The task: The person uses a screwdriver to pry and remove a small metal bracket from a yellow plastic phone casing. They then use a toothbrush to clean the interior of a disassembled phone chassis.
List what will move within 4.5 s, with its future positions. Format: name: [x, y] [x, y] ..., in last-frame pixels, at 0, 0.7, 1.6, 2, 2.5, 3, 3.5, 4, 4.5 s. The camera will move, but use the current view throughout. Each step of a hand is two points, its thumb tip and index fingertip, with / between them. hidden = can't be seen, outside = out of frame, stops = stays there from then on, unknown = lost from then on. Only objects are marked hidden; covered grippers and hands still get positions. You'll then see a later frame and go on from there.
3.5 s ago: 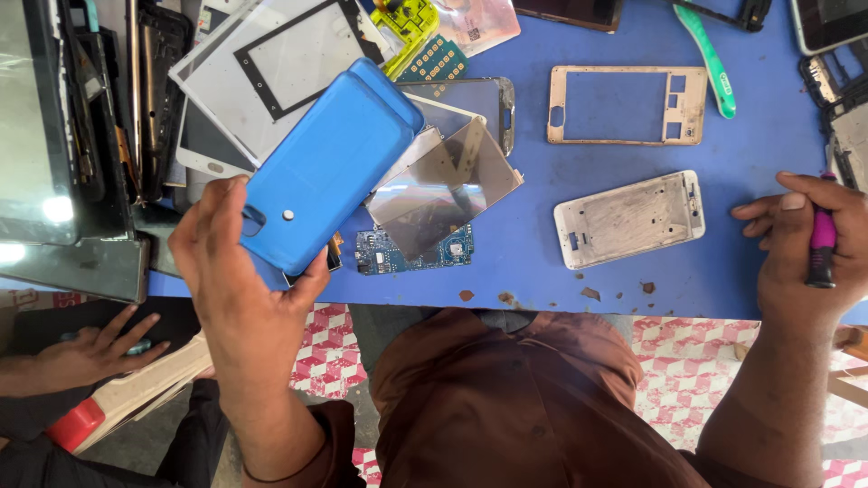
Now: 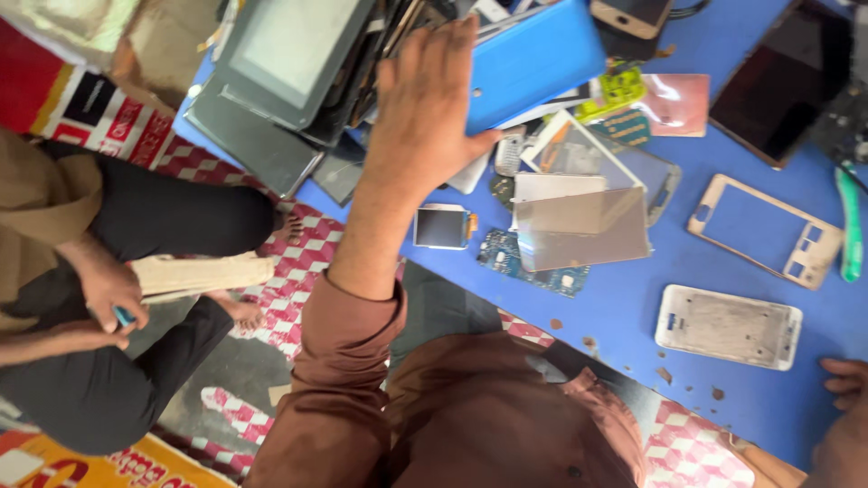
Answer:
stack of phone parts with blue back cover: [526, 68] [542, 59] [553, 42] stops
yellow plastic phone casing: [612, 92] [612, 92] [612, 92] [612, 92] [630, 70] [658, 85] outside outside [755, 7]
white screen bezel with grey display films: [580, 210] [580, 210] [580, 210] [640, 204] [734, 223] stops
left hand: [494, 138]/[467, 17] [513, 131]/[485, 35] [603, 169]/[598, 108] [621, 181]/[613, 117] [606, 119]/[620, 90] [648, 111]/[649, 105] outside outside outside

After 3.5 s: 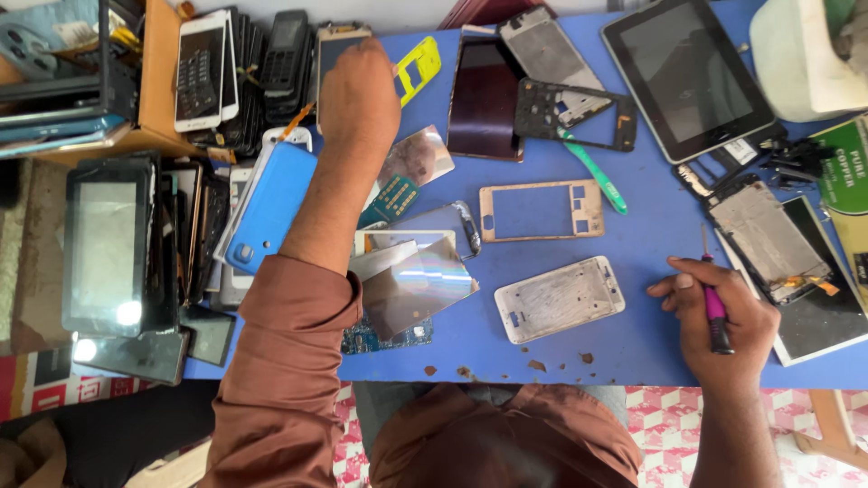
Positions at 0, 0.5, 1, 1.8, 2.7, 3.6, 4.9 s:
yellow plastic phone casing: [412, 72] [399, 73] [401, 92] [459, 232] [482, 195] [481, 199] [468, 199]
pink and black screwdriver: [713, 301] [707, 304] [707, 303] [536, 217] [549, 202] [552, 209] [564, 215]
left hand: [391, 57]/[382, 60] [376, 51]/[373, 62] [380, 97]/[375, 94] [432, 252]/[431, 242] [489, 194]/[475, 133] [494, 198]/[471, 140] [482, 191]/[460, 140]
right hand: [683, 273]/[675, 267] [681, 278]/[672, 268] [676, 276]/[669, 266] [500, 245]/[496, 199] [535, 219]/[524, 195] [537, 215]/[535, 191] [539, 205]/[550, 191]

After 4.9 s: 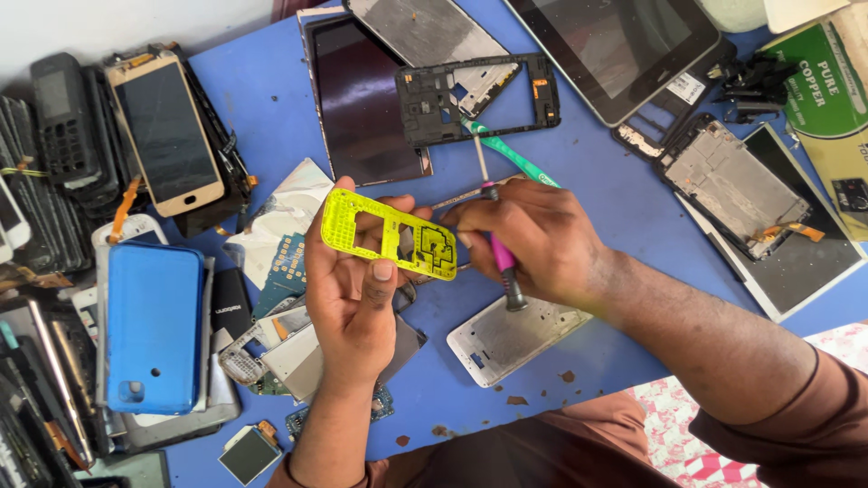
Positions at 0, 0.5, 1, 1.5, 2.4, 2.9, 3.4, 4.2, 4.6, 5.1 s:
yellow plastic phone casing: [389, 236] [169, 304] [201, 286] [366, 240] [393, 244] [394, 245] [414, 251] stops
pink and black screwdriver: [498, 241] [520, 235] [518, 239] [505, 234] [505, 241] [514, 237] [497, 258] [505, 256] [496, 264] [526, 230]
left hand: [387, 262]/[344, 187] [184, 326]/[99, 301] [203, 313]/[149, 269] [354, 267]/[342, 196] [397, 272]/[353, 202] [390, 272]/[362, 198] [415, 280]/[384, 207] [413, 282]/[386, 206] [422, 281]/[388, 209] [402, 276]/[383, 206]
right hand: [466, 234]/[471, 222] [479, 216]/[475, 210] [482, 226]/[475, 216] [449, 258]/[447, 232] [465, 244]/[469, 232] [458, 251]/[454, 224] [450, 279]/[446, 257] [473, 287]/[437, 260] [458, 295]/[443, 259] [471, 222]/[488, 220]

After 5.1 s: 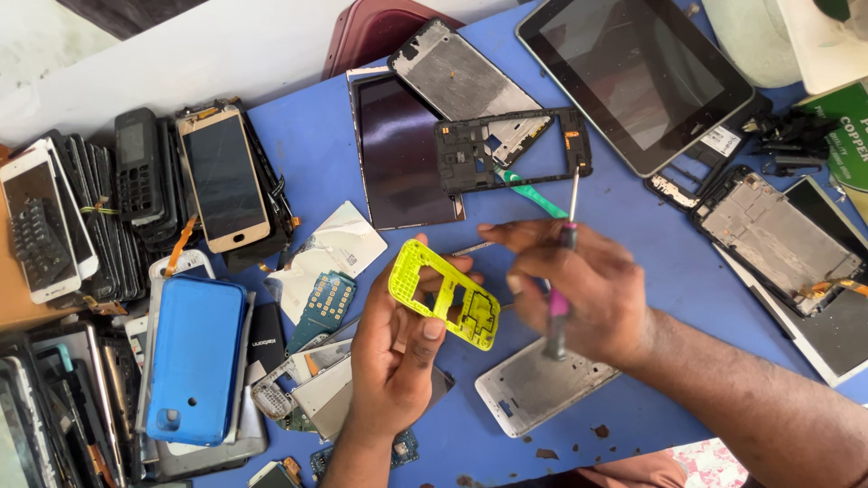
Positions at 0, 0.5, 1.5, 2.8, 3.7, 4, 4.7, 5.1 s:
yellow plastic phone casing: [445, 294] [406, 280] [396, 277] [395, 276] [396, 276] [401, 278] [391, 281] [389, 282]
pink and black screwdriver: [562, 278] [547, 330] [528, 348] [520, 347] [526, 328] [525, 344] [547, 334] [542, 333]
left hand: [437, 318]/[421, 247] [397, 309]/[381, 241] [386, 302]/[376, 245] [384, 301]/[377, 248] [388, 302]/[377, 250] [400, 308]/[378, 255] [385, 314]/[373, 258] [372, 313]/[368, 249]
right hand: [506, 267]/[523, 267] [516, 326]/[497, 299] [494, 348]/[488, 325] [485, 342]/[484, 327] [490, 322]/[492, 301] [492, 333]/[490, 317] [511, 316]/[511, 301] [506, 324]/[506, 305]

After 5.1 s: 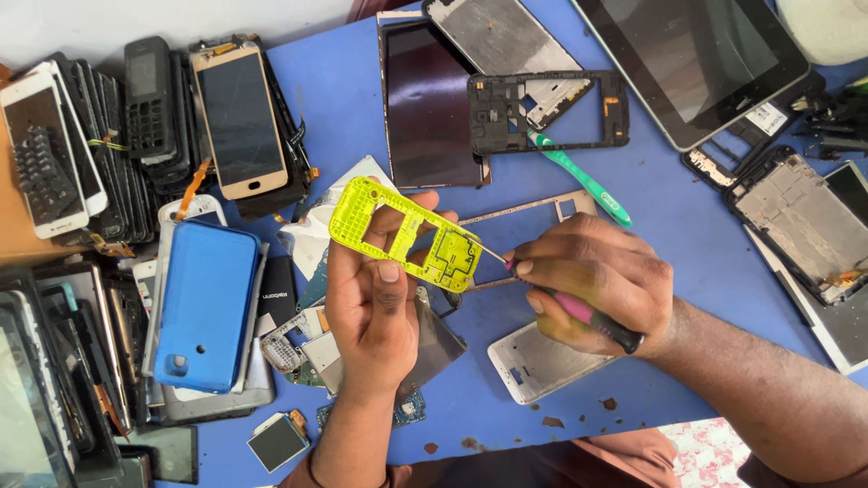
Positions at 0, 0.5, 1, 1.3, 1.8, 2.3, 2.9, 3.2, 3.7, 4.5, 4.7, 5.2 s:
yellow plastic phone casing: [406, 235] [395, 233] [391, 228] [407, 235] [412, 250] [412, 254] [408, 251] [415, 252] [452, 269] [455, 266] [442, 256] [392, 260]
pink and black screwdriver: [564, 298] [571, 301] [571, 305] [561, 304] [557, 296] [560, 285] [555, 286] [575, 223] [570, 223] [604, 201] [603, 200] [575, 212]
left hand: [387, 266]/[384, 198] [374, 266]/[367, 191] [376, 264]/[368, 200] [405, 275]/[380, 214] [423, 281]/[379, 220] [428, 280]/[372, 221] [425, 284]/[366, 227] [432, 287]/[372, 226] [472, 300]/[420, 228] [467, 299]/[417, 226] [444, 290]/[398, 217] [362, 275]/[386, 210]
right hand: [526, 287]/[529, 267] [536, 283]/[536, 267] [534, 294]/[534, 272] [526, 294]/[523, 275] [518, 281]/[520, 268] [521, 268]/[527, 257] [520, 271]/[527, 256] [531, 245]/[529, 230] [509, 260]/[529, 248] [553, 211]/[560, 197] [564, 206]/[559, 187] [517, 237]/[530, 221]

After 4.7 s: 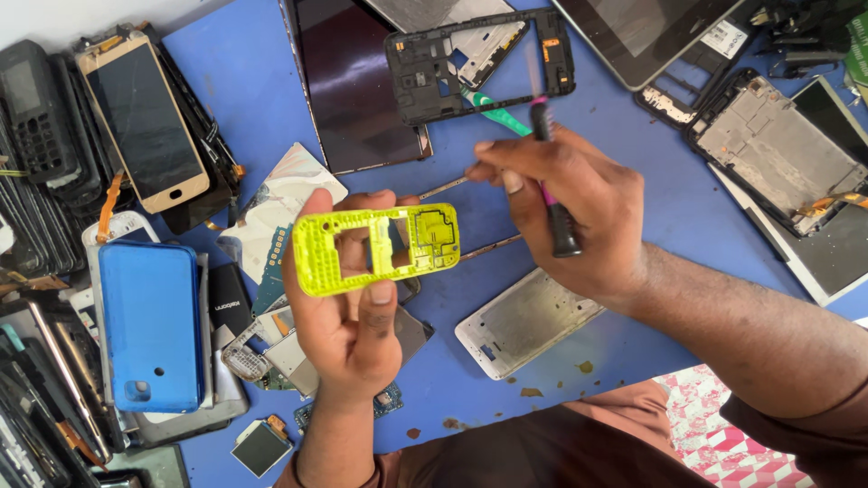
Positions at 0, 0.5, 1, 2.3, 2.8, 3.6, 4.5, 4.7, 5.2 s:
yellow plastic phone casing: [377, 248] [326, 258] [307, 264] [315, 262] [311, 260] [302, 262] stops
pink and black screwdriver: [547, 160] [519, 178] [484, 267] [438, 325] [419, 323] [412, 301] [432, 314] [431, 312] [436, 306]
left hand: [383, 286]/[323, 210] [290, 283]/[314, 202] [267, 287]/[256, 201] [260, 257]/[287, 211] [240, 248]/[277, 209] [231, 255]/[257, 216] [233, 268]/[257, 224] stops
right hand: [507, 171]/[495, 153] [463, 212]/[470, 195] [463, 284]/[437, 243] [408, 315]/[384, 308] [406, 319]/[372, 307] [400, 303]/[373, 298] [405, 298]/[387, 300] [406, 300]/[387, 297] [412, 285]/[389, 290]

